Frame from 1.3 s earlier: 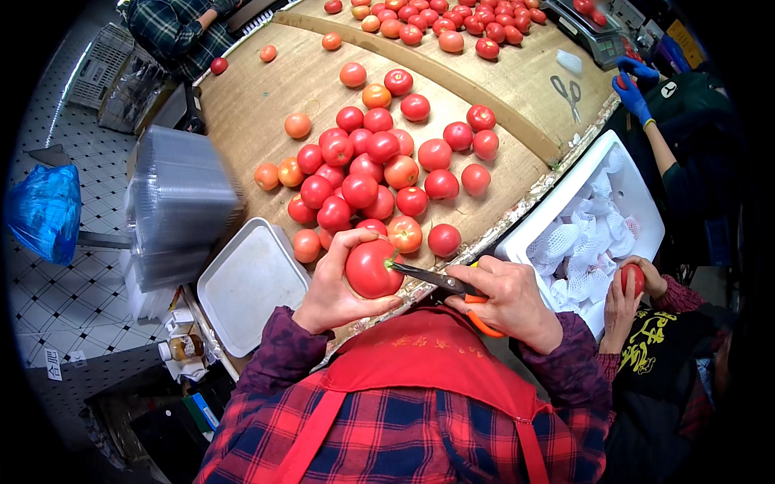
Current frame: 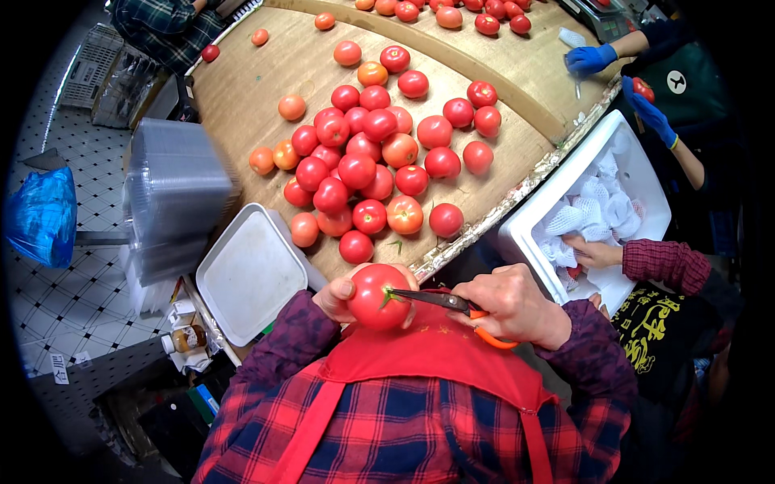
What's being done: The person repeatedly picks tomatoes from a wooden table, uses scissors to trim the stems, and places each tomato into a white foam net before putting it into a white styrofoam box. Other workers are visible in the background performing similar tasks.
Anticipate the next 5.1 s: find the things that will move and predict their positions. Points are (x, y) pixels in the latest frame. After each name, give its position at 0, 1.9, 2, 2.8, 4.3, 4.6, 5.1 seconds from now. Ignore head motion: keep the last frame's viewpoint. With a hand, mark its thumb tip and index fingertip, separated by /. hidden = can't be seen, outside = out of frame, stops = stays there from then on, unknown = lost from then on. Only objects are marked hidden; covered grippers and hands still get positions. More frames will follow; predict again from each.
red tomato: (379, 296) (377, 283) (375, 281) (331, 144) stops
scissors with orange and yellow handles: (458, 304) (478, 264) (477, 261) (397, 252) stops
red tomato: hidden hidden hidden hidden hidden (540, 217) (549, 252)
white foam net: hidden hidden hidden hidden hidden (545, 211) (547, 238)
left hand: (343, 286)/(414, 288) (361, 298)/(395, 258) (358, 292)/(390, 253) (329, 159)/(331, 130) (327, 152)/(320, 123) (337, 164)/(334, 135) (533, 280)/(554, 271)
right hand: (457, 320)/(462, 299) (463, 285)/(473, 268) (462, 283)/(474, 268) (507, 233)/(504, 232) (519, 220)/(528, 214) (538, 211)/(540, 210) (556, 237)/(540, 239)

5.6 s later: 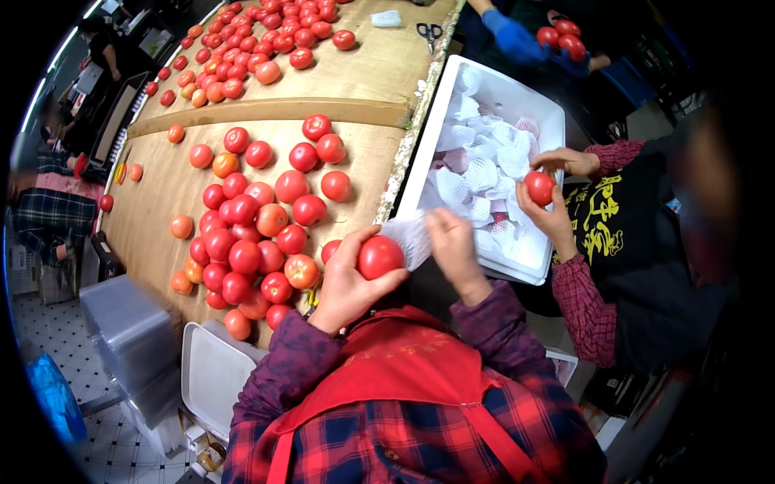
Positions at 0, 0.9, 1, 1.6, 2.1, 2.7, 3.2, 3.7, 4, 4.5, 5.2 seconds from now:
red tomato: (380, 258) (316, 291) (310, 278) (345, 280) (348, 292) (351, 300) (371, 279) (365, 288) stops
left hand: (394, 269)/(374, 230) (297, 270)/(324, 259) (295, 269)/(324, 262) (349, 279)/(341, 268) (330, 283)/(338, 286) (339, 312)/(337, 316) (351, 333)/(349, 329) (351, 300)/(344, 284) (347, 300)/(342, 297) (342, 294)/(338, 290) (345, 293)/(337, 277)
right hand: (431, 215)/(427, 226) (316, 301)/(301, 281) (321, 310)/(305, 295) (340, 313)/(341, 262) (343, 322)/(343, 270) (354, 327)/(339, 276) (373, 305)/(362, 253) (364, 317)/(353, 263) (360, 318)/(348, 265) (359, 313)/(349, 260) (358, 315)/(350, 256)

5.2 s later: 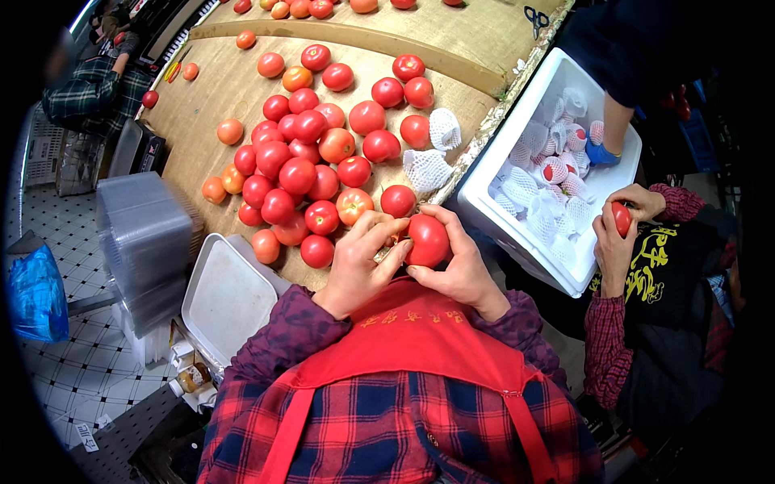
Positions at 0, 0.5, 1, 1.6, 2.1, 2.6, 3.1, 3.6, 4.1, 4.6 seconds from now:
scissors with orange and yellow handles: (360, 242) (360, 242) (360, 242) (360, 242) (360, 242) (358, 250) (439, 258) (423, 264) (421, 267) (449, 253)
red tomato: (425, 241) (421, 241) (439, 229) (435, 229) (405, 246) (300, 232) (320, 247) (341, 252) (343, 255) (335, 245)
left hand: (406, 244)/(404, 225) (402, 246)/(397, 244) (408, 262)/(407, 242) (418, 273)/(413, 265) (416, 276)/(397, 217) (276, 243)/(304, 204) (341, 268)/(316, 217) (368, 277)/(338, 220) (369, 277)/(342, 223) (354, 263)/(332, 219)
right hand: (412, 271)/(423, 207) (410, 272)/(419, 209) (424, 255)/(442, 198) (421, 251)/(442, 199) (423, 244)/(406, 216) (371, 254)/(367, 241) (428, 274)/(415, 245) (422, 287)/(417, 251) (424, 283)/(419, 257) (433, 263)/(438, 248)

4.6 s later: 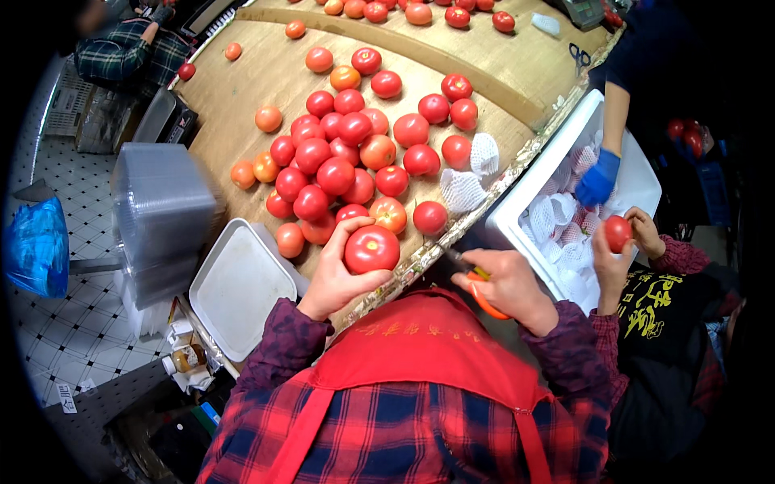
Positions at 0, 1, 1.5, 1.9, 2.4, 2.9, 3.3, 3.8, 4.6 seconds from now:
scissors with orange and yellow handles: (475, 273) (401, 254) stops
red tomato: (372, 250) (389, 106) (376, 106) stops
pair of white foam nets: (470, 178) (470, 178) (470, 178) (480, 175) (489, 155) (548, 184) (565, 201) hidden hidden
left hand: (387, 271)/(370, 224) (394, 111)/(396, 88) (447, 189)/(460, 151) (460, 199)/(488, 164) (484, 159)/(478, 144) (548, 177)/(546, 163) (555, 199)/(557, 176) (479, 254)/(484, 245) (439, 263)/(445, 252)
right hand: (459, 281)/(466, 268) (513, 220)/(509, 212) (537, 240)/(540, 226) (498, 229)/(507, 232) (575, 177)/(570, 175) (526, 215)/(530, 209) (575, 209)/(571, 210) (531, 213)/(530, 215) (535, 216)/(551, 216)

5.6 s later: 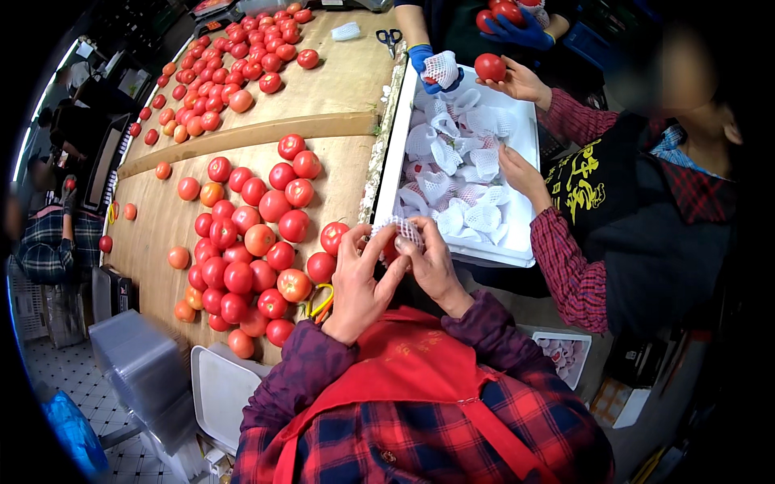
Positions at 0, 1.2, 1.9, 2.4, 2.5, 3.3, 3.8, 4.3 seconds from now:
red tomato: (394, 246) (355, 271) (320, 276) (226, 391) (225, 394) (226, 400) (225, 399) (255, 349)
white foam net: (398, 231) (377, 248) hidden hidden hidden hidden hidden hidden
left hand: (396, 257)/(389, 229) (361, 283)/(359, 249) (343, 307)/(310, 245) (242, 389)/(215, 385) (238, 392)/(211, 391) (200, 442)/(188, 441) (235, 399)/(203, 388) (230, 347)/(247, 321)
right hand: (400, 241)/(406, 226) (395, 238)/(396, 242) (371, 272)/(355, 236) (311, 387)/(291, 386) (313, 405)/(293, 410) outside outside (278, 371)/(254, 319)

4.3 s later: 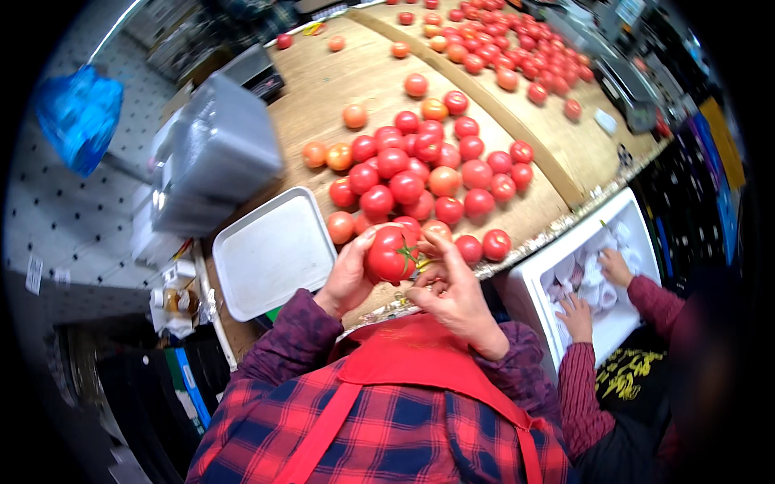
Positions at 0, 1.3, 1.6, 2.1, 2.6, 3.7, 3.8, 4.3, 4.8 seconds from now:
red tomato: (392, 254) (467, 270) (506, 315) hidden hidden (424, 448) (421, 446) (430, 474) (426, 451)
left hand: (369, 229)/(399, 226) (451, 246)/(477, 248) (498, 308)/(504, 288) (473, 375)/(480, 367) (440, 356)/(446, 354) (418, 432)/(412, 423) (416, 438)/(412, 430) (396, 474)/(439, 460) (437, 452)/(446, 455)
right hand: (406, 292)/(424, 235) (452, 292)/(481, 251) (492, 321)/(517, 310) (444, 375)/(480, 369) (418, 428)/(441, 416) (401, 449)/(425, 433) (402, 450)/(427, 435) outside/(452, 464) (444, 451)/(441, 426)

